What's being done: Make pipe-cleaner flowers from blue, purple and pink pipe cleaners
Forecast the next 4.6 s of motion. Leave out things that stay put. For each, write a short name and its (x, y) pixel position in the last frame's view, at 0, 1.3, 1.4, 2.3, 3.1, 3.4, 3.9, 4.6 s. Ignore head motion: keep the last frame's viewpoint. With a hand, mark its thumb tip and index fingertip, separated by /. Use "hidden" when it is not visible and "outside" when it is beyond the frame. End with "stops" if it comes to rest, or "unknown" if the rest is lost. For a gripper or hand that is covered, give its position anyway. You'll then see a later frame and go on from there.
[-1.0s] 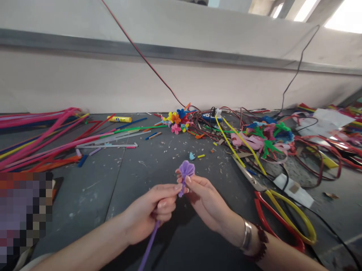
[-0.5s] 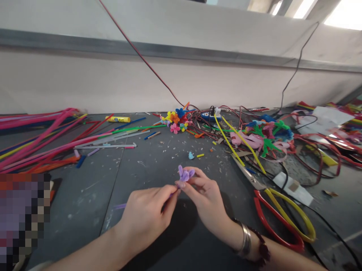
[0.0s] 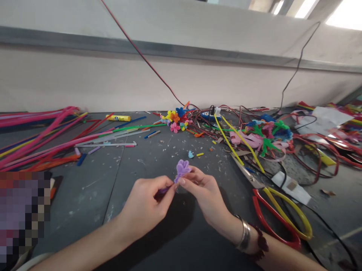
purple pipe-cleaner flower: (182, 169) (187, 171) (184, 167) (184, 169) (187, 169) (189, 172) (185, 174) (180, 186)
left hand: (177, 187)/(175, 200) (180, 185)/(181, 200) (178, 182)/(176, 201) (181, 190)/(177, 210) (180, 188)/(179, 201) (175, 190)/(175, 196) (182, 196)/(184, 207) (172, 182)/(183, 174)
right hand: (180, 180)/(177, 184) (185, 182)/(185, 183) (183, 181)/(182, 180) (182, 182)/(181, 181) (185, 178)/(180, 179) (180, 181)/(177, 177) (184, 181)/(177, 187) (183, 187)/(172, 179)

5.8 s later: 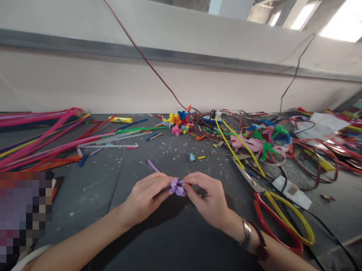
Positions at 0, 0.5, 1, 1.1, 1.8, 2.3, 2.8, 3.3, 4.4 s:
purple pipe-cleaner flower: (178, 187) (180, 184) (178, 182) (177, 181) (177, 178) (180, 176) (179, 185) (183, 199) (180, 191)
left hand: (172, 189)/(178, 182) (168, 184)/(177, 174) (179, 188)/(179, 177) (179, 186)/(178, 176) (177, 184)/(180, 175) (174, 185)/(181, 171) (176, 191)/(182, 190) (178, 200)/(185, 203) (174, 195)/(183, 193)
right hand: (186, 186)/(180, 187) (187, 186)/(181, 184) (183, 183)/(179, 179) (182, 184)/(178, 178) (181, 185)/(179, 176) (182, 180)/(181, 176) (183, 184)/(181, 184) (183, 190)/(185, 198) (184, 192)/(187, 199)

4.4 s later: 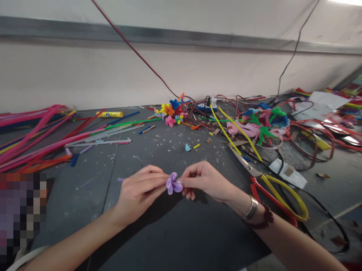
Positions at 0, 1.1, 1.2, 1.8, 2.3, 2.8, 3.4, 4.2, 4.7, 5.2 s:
purple pipe-cleaner flower: (174, 184) (177, 191) (178, 192) (174, 177) (171, 182) (171, 177) (172, 175) (171, 172) stops
left hand: (168, 187)/(177, 185) (176, 195)/(178, 201) (176, 198)/(179, 203) (171, 182)/(174, 186) (172, 187)/(173, 190) (169, 183)/(171, 182) (169, 179)/(172, 181) (166, 179)/(169, 177) (167, 180)/(170, 185) (167, 180)/(171, 179)
right hand: (177, 184)/(181, 191) (177, 178)/(183, 187) (177, 179)/(182, 189) (177, 177)/(177, 180) (176, 175)/(181, 185) (175, 178)/(177, 184) (177, 181)/(180, 186) (175, 179)/(175, 188) (173, 178)/(176, 186) (173, 177)/(178, 185)

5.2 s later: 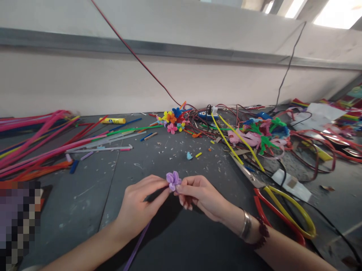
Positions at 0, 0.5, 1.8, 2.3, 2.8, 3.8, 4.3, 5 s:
purple pipe-cleaner flower: (173, 181) (172, 181) (174, 180) (174, 182) (177, 192) (180, 204) (178, 200) (177, 208)
left hand: (169, 190)/(173, 189) (169, 189)/(171, 189) (172, 184)/(177, 183) (170, 187)/(174, 185) (173, 194)/(175, 199) (175, 206)/(180, 209) (173, 200)/(176, 202) (175, 205)/(176, 212)
right hand: (176, 187)/(180, 196) (177, 187)/(182, 197) (177, 188)/(181, 198) (181, 183)/(182, 191) (182, 183)/(183, 189) (182, 195)/(182, 196) (182, 194)/(182, 196) (186, 200)/(184, 204)

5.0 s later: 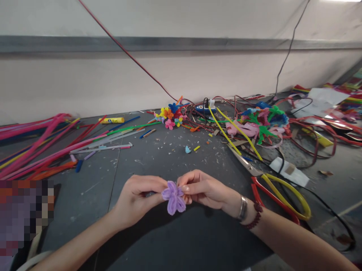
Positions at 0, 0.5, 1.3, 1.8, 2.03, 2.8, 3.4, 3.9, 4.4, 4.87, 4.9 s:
purple pipe-cleaner flower: (174, 197) (174, 191) (176, 190) (173, 186) (174, 174) (175, 185) (174, 190) (171, 181) (174, 183) (175, 189) (176, 190)
left hand: (172, 195)/(174, 202) (173, 192)/(177, 194) (173, 191)/(177, 194) (171, 188)/(177, 191) (163, 179)/(169, 166) (174, 184)/(178, 183) (174, 189)/(178, 183) (169, 175)/(170, 176) (171, 179)/(174, 187) (172, 188)/(170, 198) (172, 188)/(171, 198)
right hand: (182, 190)/(180, 194) (180, 182)/(175, 175) (180, 188)/(186, 184) (179, 181)/(181, 185) (180, 176)/(184, 178) (177, 181)/(175, 179) (174, 182)/(172, 182) (179, 181)/(174, 178) (180, 183)/(173, 185) (182, 190)/(171, 191) (182, 190)/(171, 191)

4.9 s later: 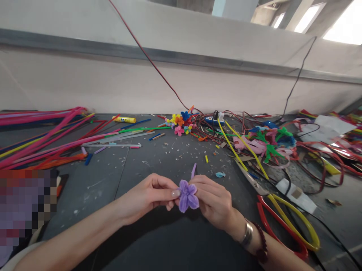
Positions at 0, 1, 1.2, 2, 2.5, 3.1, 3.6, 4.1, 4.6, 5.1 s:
purple pipe-cleaner flower: (188, 196) (187, 201) (187, 199) (189, 189) (190, 191) (190, 193) (188, 190) (183, 191) (181, 184) (181, 192)
left hand: (184, 193)/(183, 203) (186, 204)/(183, 211) (188, 206)/(183, 214) (188, 197)/(187, 202) (186, 197)/(186, 201) (187, 197)/(186, 206) (181, 194)/(186, 183) (181, 193)/(186, 194) (181, 194)/(188, 188) (186, 196)/(188, 191)
right hand: (193, 197)/(182, 196) (193, 203)/(185, 200) (192, 205)/(185, 203) (194, 199)/(188, 194) (189, 192)/(188, 192) (189, 193)/(188, 195) (188, 193)/(187, 189) (191, 186)/(191, 185) (191, 190)/(193, 187) (189, 199)/(191, 197)

